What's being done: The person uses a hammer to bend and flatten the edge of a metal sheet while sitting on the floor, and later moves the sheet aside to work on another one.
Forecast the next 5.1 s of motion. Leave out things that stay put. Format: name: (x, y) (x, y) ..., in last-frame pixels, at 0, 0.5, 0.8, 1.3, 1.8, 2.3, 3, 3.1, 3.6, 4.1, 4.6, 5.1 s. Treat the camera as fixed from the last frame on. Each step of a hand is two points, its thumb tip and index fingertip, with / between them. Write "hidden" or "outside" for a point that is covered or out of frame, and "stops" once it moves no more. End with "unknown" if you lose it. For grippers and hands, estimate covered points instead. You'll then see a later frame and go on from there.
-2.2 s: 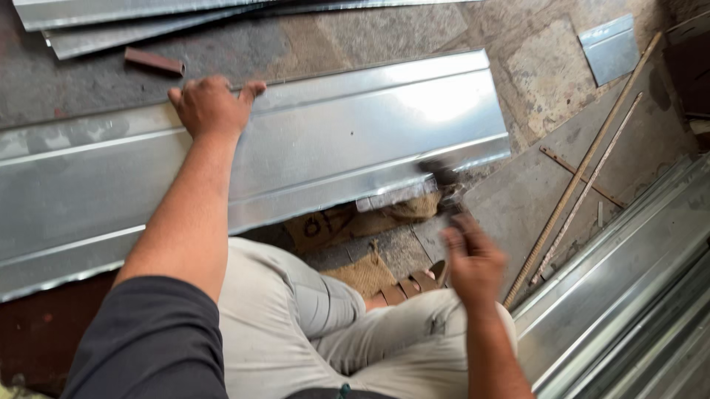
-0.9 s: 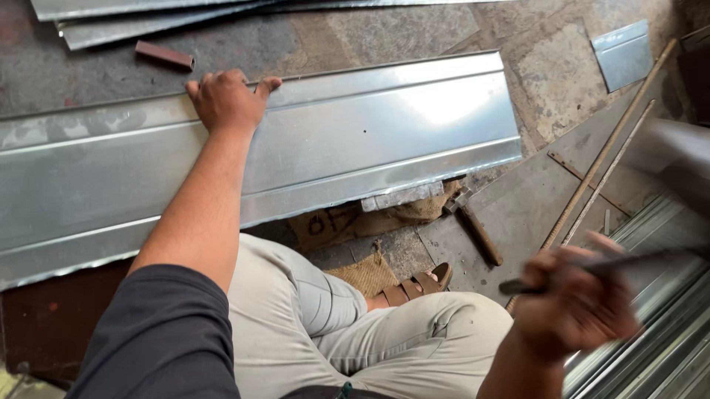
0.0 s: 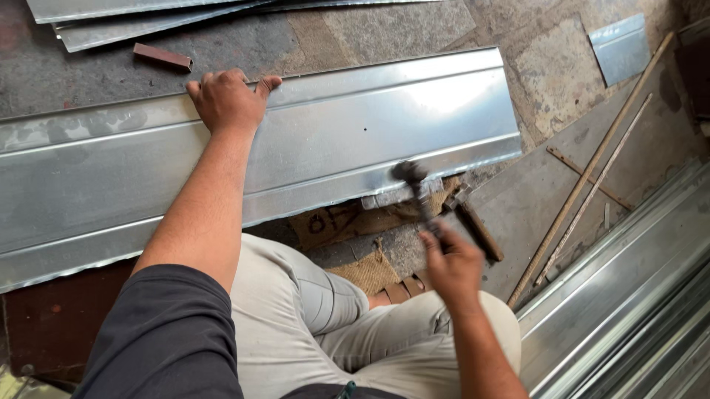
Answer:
dark steel hammer: (422, 202) (423, 211) (652, 241) (633, 214) (489, 195) (434, 210) (562, 212) (649, 257) (493, 209) (433, 209) (451, 205) (561, 265)
long ribbed galvanized metal sheet: (194, 170) (203, 167) (206, 169) (206, 166) (212, 163) (215, 163) (221, 161) (222, 160) (223, 155) (219, 158) (220, 152) (241, 147)
left hand: (281, 82)/(245, 98) (293, 80)/(257, 95) (295, 78)/(258, 93) (278, 84)/(238, 102) (260, 87)/(210, 105) (268, 86)/(216, 101) (267, 86)/(219, 103) (268, 87)/(222, 105) (264, 86)/(216, 103) (250, 92)/(213, 92) (184, 95)/(139, 95) (204, 83)/(163, 85)
right hand: (426, 237)/(429, 226) (418, 239)/(424, 234) (549, 265)/(553, 249) (559, 254)/(581, 236) (475, 234)/(485, 218) (435, 241)/(442, 226) (502, 246)/(517, 229) (545, 262)/(555, 249) (474, 230)/(477, 222) (432, 231)/(438, 220) (446, 223)/(455, 209) (456, 236)/(467, 221)

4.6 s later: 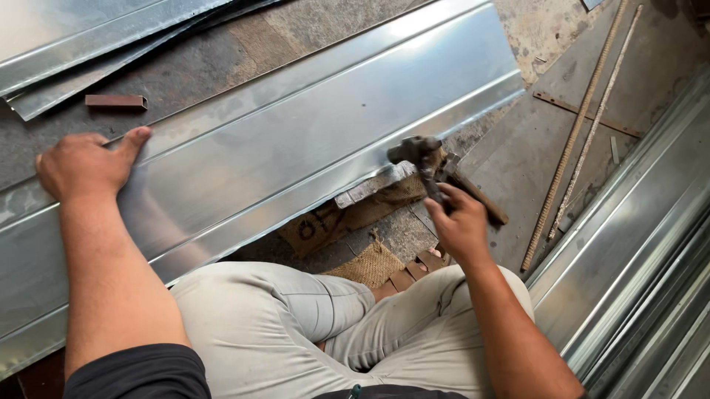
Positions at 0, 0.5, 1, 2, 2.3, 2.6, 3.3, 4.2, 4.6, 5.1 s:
dark steel hammer: (430, 181) (547, 220) (661, 255) (598, 150) (442, 184) (630, 188) (645, 234) (504, 161) (421, 186) (442, 193)
long ribbed galvanized metal sheet: (197, 183) (213, 174) (215, 170) (214, 169) (218, 164) (223, 164) (224, 167) (229, 161) (232, 164) (236, 169)
left hand: (143, 139)/(105, 150) (157, 123)/(121, 135) (164, 119)/(130, 128) (171, 118)/(137, 132) (174, 112)/(141, 129) (180, 116)/(146, 130) (185, 113)/(153, 135) (193, 107)/(154, 119) (200, 106)/(161, 126) (206, 109)/(165, 125)
right hand: (429, 200)/(436, 183) (435, 214)/(443, 196) (583, 237)/(605, 211) (556, 198)/(571, 179) (439, 199)/(444, 183) (562, 215)/(571, 197) (541, 221)/(565, 203) (486, 193)/(501, 178) (432, 204)/(437, 190) (436, 210)/(439, 196)

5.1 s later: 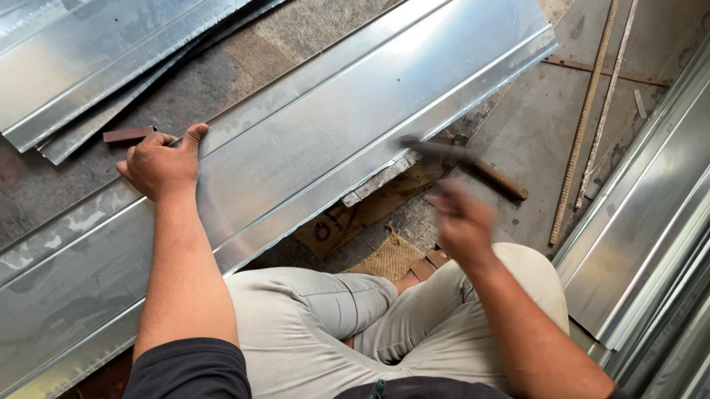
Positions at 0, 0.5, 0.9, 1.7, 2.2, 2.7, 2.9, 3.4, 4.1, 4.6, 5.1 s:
dark steel hammer: (444, 175) (559, 200) (591, 167) (414, 179) (509, 188) (619, 171) (421, 168) (455, 179) (412, 166) (396, 185) (482, 194)
left hand: (209, 127)/(176, 148) (209, 128)/(178, 150) (208, 131)/(177, 150) (208, 128)/(176, 149) (210, 127)/(182, 149) (210, 125)/(180, 148) (209, 127)/(180, 151) (210, 126)/(182, 149) (214, 122)/(185, 145) (216, 124)/(188, 148) (223, 122)/(193, 147)
right hand: (440, 193)/(441, 178) (466, 199)/(476, 178) (509, 205)/(521, 177) (418, 202)/(421, 192) (436, 194)/(445, 174) (537, 200)/(547, 172) (430, 184)/(433, 172) (416, 196)/(422, 181) (425, 192)/(431, 175) (424, 208)/(425, 196) (424, 209)/(423, 199)

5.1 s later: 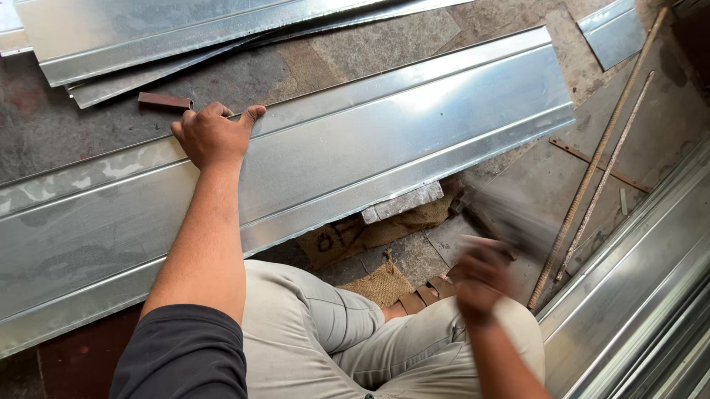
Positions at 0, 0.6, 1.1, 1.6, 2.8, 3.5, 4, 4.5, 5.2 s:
dark steel hammer: (501, 238) (477, 227) (638, 298) (649, 270) (569, 251) (413, 211) (457, 214) (422, 215) (419, 209)
long ribbed galvanized metal sheet: (275, 173) (279, 171) (281, 170) (284, 170) (287, 166) (285, 166) (293, 167) (301, 165) (302, 164)
left hand: (266, 111)/(229, 126) (271, 108)/(237, 125) (273, 106)/(239, 124) (278, 104)/(243, 120) (283, 101)/(247, 120) (274, 115)/(231, 113) (254, 110)/(219, 124) (262, 106)/(227, 127) (262, 106)/(228, 131)
right hand: (445, 239)/(444, 230) (463, 243)/(461, 232) (571, 288)/(546, 268) (582, 296)/(561, 263) (506, 267)/(503, 241) (418, 237)/(420, 234) (444, 237)/(439, 251) (432, 237)/(438, 235) (421, 231)/(428, 234)

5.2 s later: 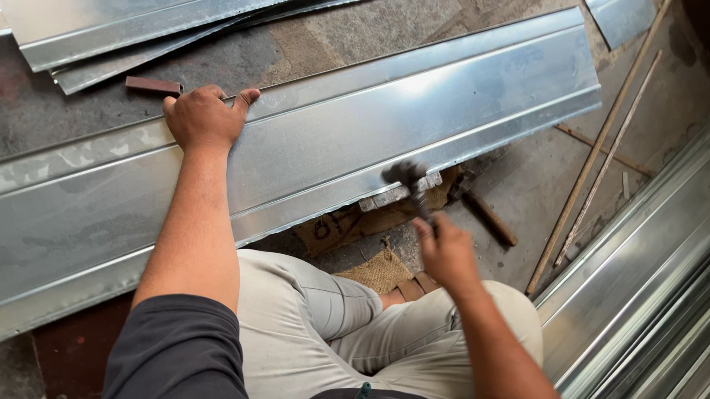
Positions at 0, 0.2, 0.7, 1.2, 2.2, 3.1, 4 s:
dark steel hammer: (417, 199) (628, 230) (508, 185) (443, 193) (457, 211) (647, 269) (462, 197)
left hand: (260, 95)/(225, 121) (265, 96)/(227, 122) (268, 94)/(231, 121) (268, 91)/(233, 119) (280, 87)/(246, 115) stops
right hand: (420, 222)/(427, 225) (565, 236)/(547, 230) (473, 214)/(474, 199) (437, 222)/(435, 222) (423, 228)/(427, 228) (544, 270)/(526, 258) (451, 221)/(450, 231)

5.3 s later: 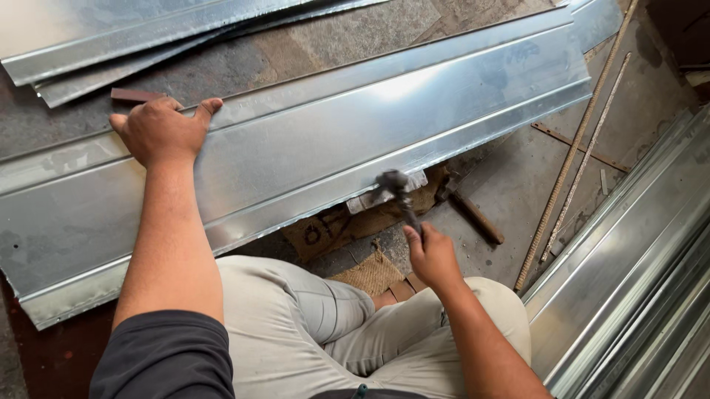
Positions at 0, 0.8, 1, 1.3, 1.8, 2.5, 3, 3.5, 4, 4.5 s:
dark steel hammer: (404, 205) (560, 196) (527, 228) (468, 175) (428, 187) (474, 172) (414, 193) (393, 213) (409, 206) (480, 219)
left hand: (221, 100)/(183, 126) (220, 99)/(184, 130) (222, 100)/(187, 128) (226, 98)/(188, 127) (233, 98)/(196, 124) (233, 98)/(195, 129) (237, 102)/(200, 129) (240, 105)/(203, 133) (239, 105)/(202, 135) (248, 98)/(212, 129)
right hand: (420, 222)/(421, 225) (515, 231)/(491, 230) (482, 234)/(463, 236) (455, 205)/(446, 216) (431, 212)/(429, 213) (459, 209)/(451, 213) (417, 222)/(420, 228) (401, 237)/(402, 245) (419, 226)/(423, 238) (422, 234)/(422, 235)

